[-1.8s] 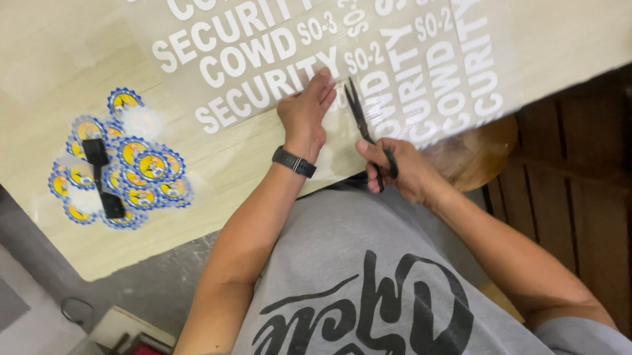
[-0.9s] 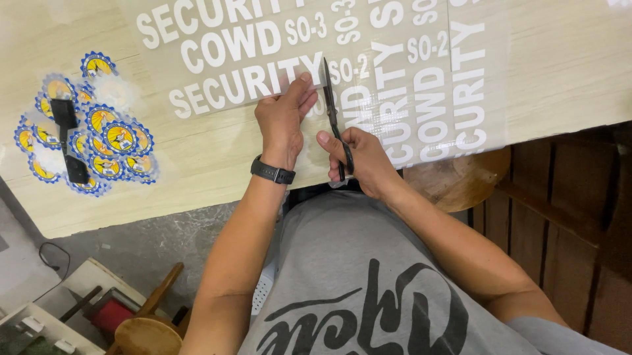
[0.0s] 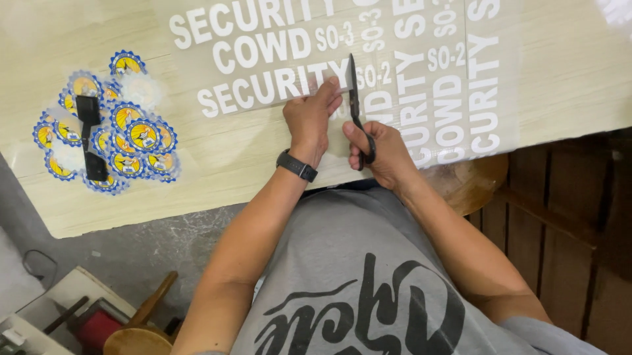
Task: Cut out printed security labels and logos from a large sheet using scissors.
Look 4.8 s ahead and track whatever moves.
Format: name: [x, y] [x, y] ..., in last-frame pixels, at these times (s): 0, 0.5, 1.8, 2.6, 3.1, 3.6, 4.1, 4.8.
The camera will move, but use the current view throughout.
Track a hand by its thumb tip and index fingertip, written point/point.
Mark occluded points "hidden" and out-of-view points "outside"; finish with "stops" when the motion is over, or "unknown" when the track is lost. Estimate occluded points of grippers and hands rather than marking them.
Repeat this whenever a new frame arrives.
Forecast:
black scissors: [355, 110] [412, 65] [400, 48] [454, 49] outside [482, 113] [462, 88] [422, 89]
large clear sheet of printed labels: [370, 64] [376, 36] [385, 40] [418, 32] outside [456, 39] [456, 35] [461, 27]
left hand: [338, 80]/[331, 86] [342, 80]/[329, 85] [349, 90]/[334, 95] [359, 84]/[356, 72] [607, 107]/[625, 71] [401, 75]/[393, 77] [405, 74]/[398, 80] [412, 65]/[408, 85]
right hand: [345, 122]/[356, 141] [419, 68]/[437, 80] [424, 65]/[431, 54] [479, 66]/[509, 65] outside [487, 128]/[492, 138] [464, 117]/[474, 117] [414, 114]/[423, 123]

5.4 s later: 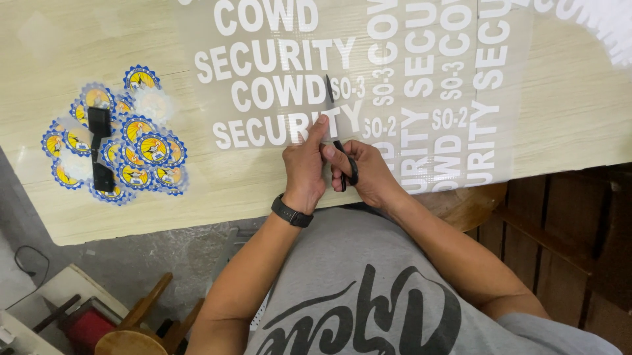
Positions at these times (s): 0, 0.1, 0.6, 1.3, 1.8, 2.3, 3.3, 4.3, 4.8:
black scissors: [335, 130] [335, 131] [330, 131] [359, 77] [361, 78] [360, 70] [342, 70] [312, 76] [296, 79]
large clear sheet of printed labels: [370, 84] [370, 84] [363, 86] [362, 67] [365, 58] [365, 56] [359, 47] [369, 55] [365, 53]
left hand: [334, 114]/[336, 135] [333, 114]/[335, 135] [313, 120]/[315, 135] [308, 112]/[299, 115] [307, 111]/[298, 114] [309, 119]/[300, 121] [313, 114]/[307, 116] [316, 116]/[308, 117] [317, 117]/[312, 117]
right hand: [324, 146]/[334, 162] [323, 145]/[333, 161] [322, 145]/[333, 160] [371, 93]/[389, 87] [370, 93]/[388, 90] [383, 89]/[394, 74] [364, 90]/[376, 74] [327, 98]/[342, 80] [311, 100]/[327, 81]

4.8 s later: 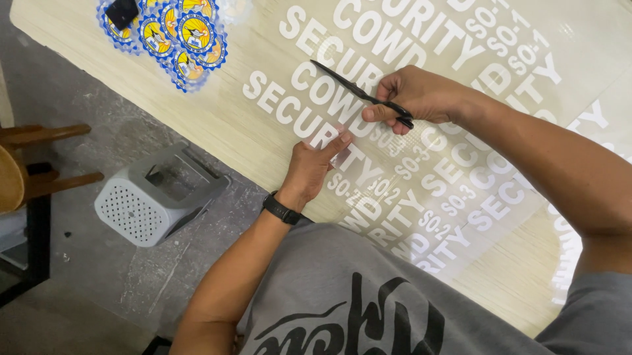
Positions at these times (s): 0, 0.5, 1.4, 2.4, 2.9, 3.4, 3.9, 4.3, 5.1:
black scissors: [360, 94] [347, 88] [316, 57] [491, 152] [468, 87] [485, 114] [475, 104] [498, 133] [397, 165]
large clear sheet of printed labels: [430, 128] [435, 127] [454, 104] [454, 104] [462, 120] [478, 150] [479, 151] [490, 168] [481, 189]
COWD SECURITY label piece: hidden hidden [317, 133] outside outside stops
left hand: [350, 136]/[344, 129] [353, 143]/[351, 133] [347, 153]/[344, 137] outside [382, 39]/outside [337, 65]/[342, 19] [303, 20]/[311, 13] [384, 85]/[384, 82] [413, 107]/[413, 126]
right hand: [358, 120]/[381, 116] [345, 114]/[370, 108] [330, 105]/[343, 83] [457, 168]/[476, 181] [443, 83]/[460, 104] [455, 119]/[485, 137] [443, 117]/[476, 130] [465, 140]/[489, 151] [434, 166]/[383, 147]

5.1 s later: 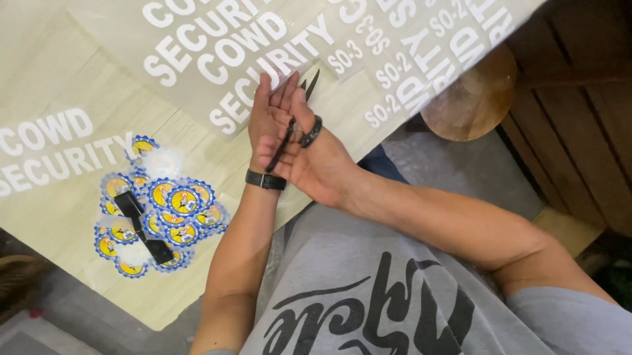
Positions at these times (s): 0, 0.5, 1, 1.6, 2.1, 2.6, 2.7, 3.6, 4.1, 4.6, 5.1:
black scissors: [294, 120] [303, 69] [306, 66] [307, 66] [307, 76] [345, 100] [346, 94] [324, 75] [309, 58] [294, 45] [290, 39]
large clear sheet of printed labels: [331, 39] [334, 33] [343, 25] [332, 30] [319, 33] [295, 33] [300, 24] [304, 20] [299, 20] [297, 20] [294, 17]
left hand: [261, 77]/[284, 77] [272, 97]/[273, 77] [263, 116]/[271, 105] [264, 88]/[282, 85] [257, 82]/[279, 83] [279, 64]/[284, 70] [282, 67]/[282, 76] [283, 76]/[283, 86] [284, 80]/[285, 88] [287, 85]/[287, 94] [288, 85]/[287, 95]
right hand: [299, 85]/[275, 129] [306, 33]/[280, 62] [303, 37]/[283, 60] [299, 43]/[284, 70] [296, 58]/[293, 92] [349, 110]/[362, 125] [342, 105]/[356, 120] [319, 93]/[339, 101] [301, 75]/[323, 87] [285, 61]/[309, 74] [282, 55]/[307, 69]

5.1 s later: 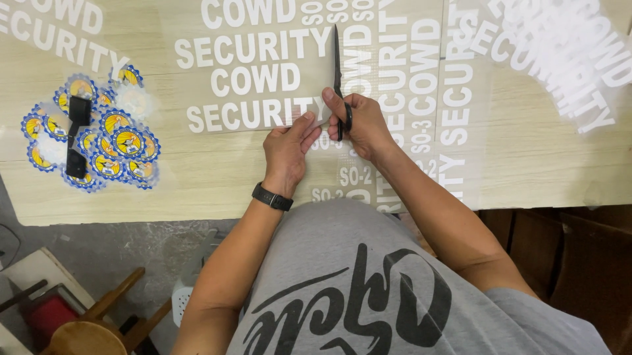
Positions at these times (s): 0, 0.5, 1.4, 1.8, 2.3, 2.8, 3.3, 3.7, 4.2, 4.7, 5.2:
black scissors: [338, 82] [339, 80] [383, 62] [381, 55] [380, 53] [371, 53] [358, 55] [348, 59] [339, 58] [327, 64] [316, 67]
large clear sheet of printed labels: [346, 79] [345, 76] [347, 80] [346, 80] [346, 79] [351, 75] [352, 76] [356, 78] [357, 77] [360, 76] [363, 78]
left hand: [311, 111]/[306, 116] [312, 110]/[306, 115] [311, 107]/[302, 114] [310, 108]/[291, 134] [314, 110]/[294, 135] [314, 110]/[298, 127] [316, 114]/[300, 125] [319, 117]/[311, 117] [319, 114]/[313, 114] [321, 115]/[315, 114] [324, 116]/[317, 114]
right hand: [322, 89]/[334, 112] [323, 88]/[335, 111] [398, 79]/[413, 73] [403, 69]/[417, 57] [409, 70]/[420, 52] [402, 70]/[409, 54] [384, 72]/[392, 59] [367, 77]/[377, 63] [357, 79]/[367, 65] [342, 84]/[355, 69] [333, 84]/[347, 70]

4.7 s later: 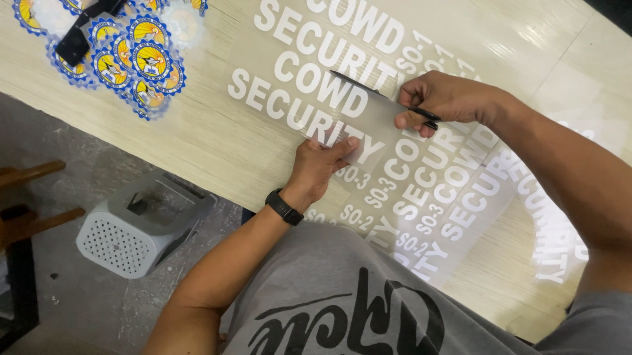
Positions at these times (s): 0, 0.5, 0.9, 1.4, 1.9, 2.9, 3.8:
black scissors: [387, 101] [376, 97] [368, 94] [364, 93] [355, 88] [323, 78] [290, 73]
large clear sheet of printed labels: [410, 130] [411, 133] [412, 134] [414, 134] [413, 132] [414, 133] [420, 142]
left hand: [355, 141]/[347, 134] [357, 144]/[349, 136] [362, 146]/[353, 138] [360, 146]/[353, 138] [358, 149]/[355, 137] [356, 152]/[355, 142] [357, 154]/[354, 147]
right hand: [391, 127]/[407, 119] [383, 123]/[400, 117] [371, 117]/[385, 114] [371, 121]/[388, 112] [363, 114]/[385, 106] [332, 104]/[352, 94] [297, 101]/[321, 85]

